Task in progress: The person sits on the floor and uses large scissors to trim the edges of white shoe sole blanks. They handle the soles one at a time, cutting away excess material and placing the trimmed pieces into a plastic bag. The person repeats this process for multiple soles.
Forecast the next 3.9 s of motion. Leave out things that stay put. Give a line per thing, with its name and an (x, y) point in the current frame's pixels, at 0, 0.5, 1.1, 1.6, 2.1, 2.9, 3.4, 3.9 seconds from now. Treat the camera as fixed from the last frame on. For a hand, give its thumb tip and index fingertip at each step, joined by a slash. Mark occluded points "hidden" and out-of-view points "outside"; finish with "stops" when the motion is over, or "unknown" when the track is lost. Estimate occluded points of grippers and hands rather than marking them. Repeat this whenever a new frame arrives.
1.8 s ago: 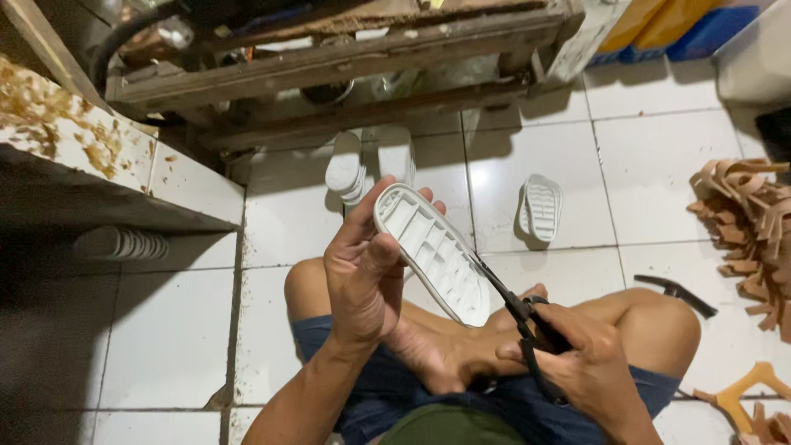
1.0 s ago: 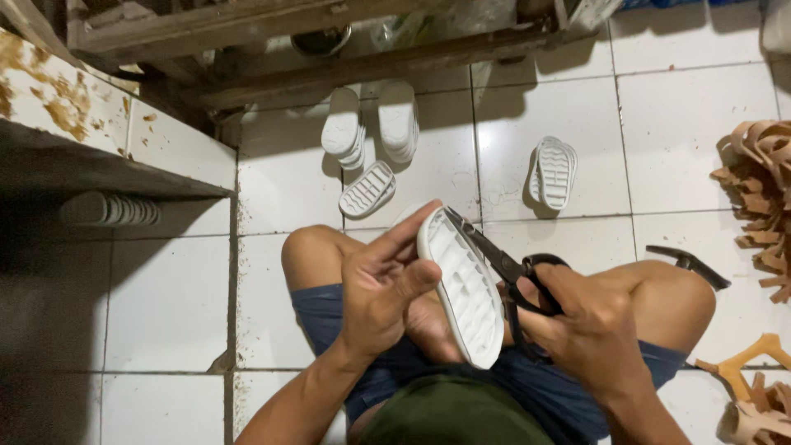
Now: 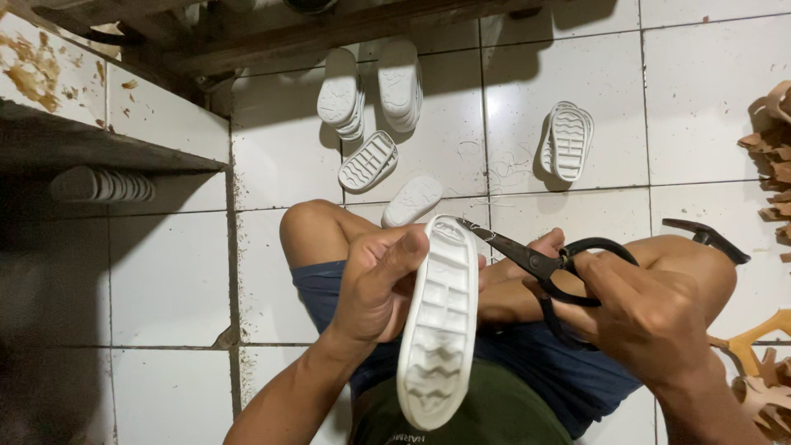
large black scissors: (539, 266) (543, 226) (536, 286) (538, 292) (512, 284) (525, 270) (520, 276) (515, 271)
white shoe sole: (439, 321) (425, 293) (383, 263) (404, 236) (434, 260) (462, 259) (465, 262) (464, 288)
left hand: (413, 236)/(463, 252) (467, 283)/(481, 243) (458, 290)/(412, 195) (451, 301)/(431, 213) (454, 345)/(470, 265) (429, 267)/(437, 176) (435, 264)/(435, 190) (430, 272)/(445, 211)
right hand: (549, 295)/(584, 278) (508, 270)/(496, 266) (523, 327)/(558, 288) (542, 324)/(565, 302) (520, 310)/(536, 283) (511, 309)/(511, 297) (527, 303)/(542, 277) (522, 300)/(542, 273)

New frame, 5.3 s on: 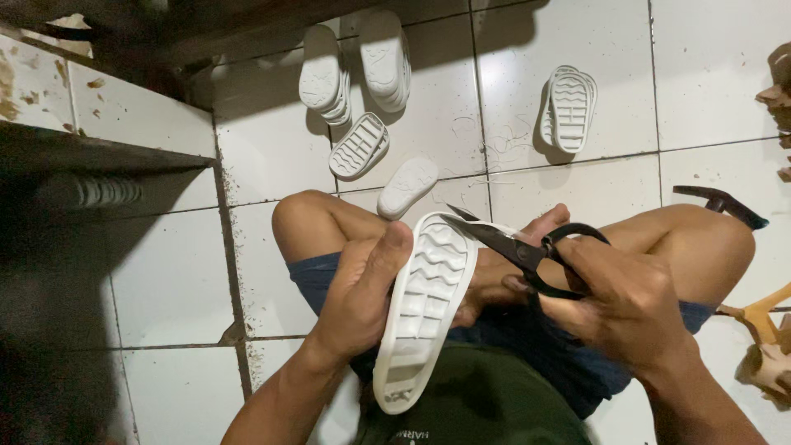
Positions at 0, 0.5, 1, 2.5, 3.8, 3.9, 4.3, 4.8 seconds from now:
large black scissors: (526, 257) (550, 256) (529, 231) (533, 253) (509, 266) (502, 255) (502, 256) (531, 252)
white shoe sole: (426, 309) (394, 302) (396, 237) (417, 257) (432, 253) (446, 254) (452, 255) (452, 275)
left hand: (393, 231)/(459, 265) (405, 223)/(451, 247) (434, 281)/(428, 185) (419, 291)/(443, 230) (405, 251)/(441, 204) (423, 255)/(446, 201) (435, 270)/(444, 203) (429, 234)/(481, 253)
right hand: (531, 285)/(566, 262) (522, 294)/(538, 255) (510, 268)/(494, 265) (517, 286)/(528, 242) (499, 289)/(509, 267) (505, 286)/(516, 262) (507, 284)/(517, 255) (506, 282)/(508, 270)

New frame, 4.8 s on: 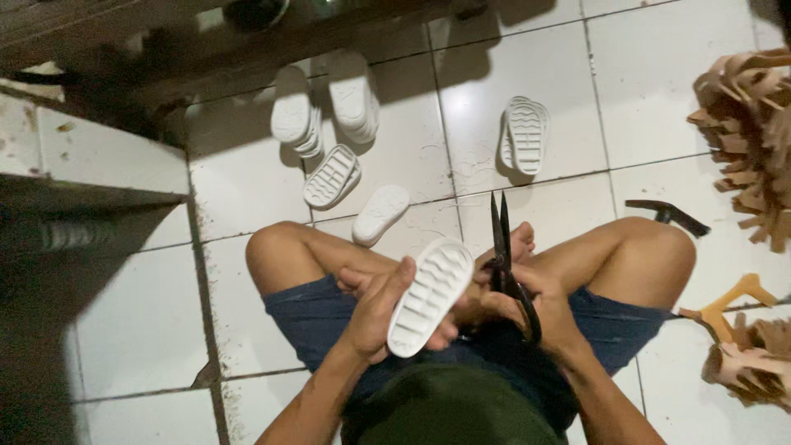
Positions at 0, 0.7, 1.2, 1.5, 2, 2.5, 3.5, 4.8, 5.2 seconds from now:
large black scissors: (504, 269) (505, 230) (475, 278) (482, 273) (477, 266) (480, 258) (496, 272) (510, 290) (493, 287)
white shoe sole: (430, 297) (536, 135) stops
white shoe sole: (381, 213) (390, 198) (366, 198) (389, 229) (418, 259) (419, 301) (388, 337) (355, 287) (392, 282)
left hand: (405, 258)/(456, 274) (402, 212)/(386, 181) (322, 187)/(334, 158) (342, 216)/(354, 166) (380, 243)/(392, 194) (383, 255)/(425, 241) (391, 250)/(434, 292) (426, 334)/(389, 232) (438, 351)/(429, 260)
right hand: (482, 300)/(484, 289) (488, 233)/(480, 244) (470, 300)/(474, 289) (477, 308)/(490, 277) (482, 293)/(491, 279) (482, 284)/(510, 274) (501, 296)/(529, 276) (514, 325)/(536, 291) (511, 315)/(523, 288)

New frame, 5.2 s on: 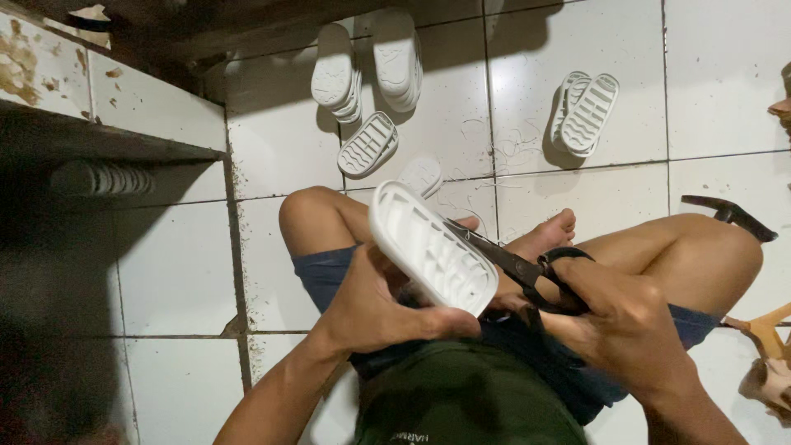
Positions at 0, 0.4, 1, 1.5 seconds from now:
large black scissors: (524, 272) (500, 246) (530, 265) (530, 266)
white shoe sole: (434, 250) (443, 302) (440, 258) (471, 291)
left hand: (464, 328)/(462, 236) (435, 402)/(471, 299) (401, 245)/(406, 174) (439, 264)/(436, 199)
right hand: (540, 302)/(557, 275) (502, 283)/(520, 253) (514, 302)/(524, 269) (544, 296)/(567, 273)

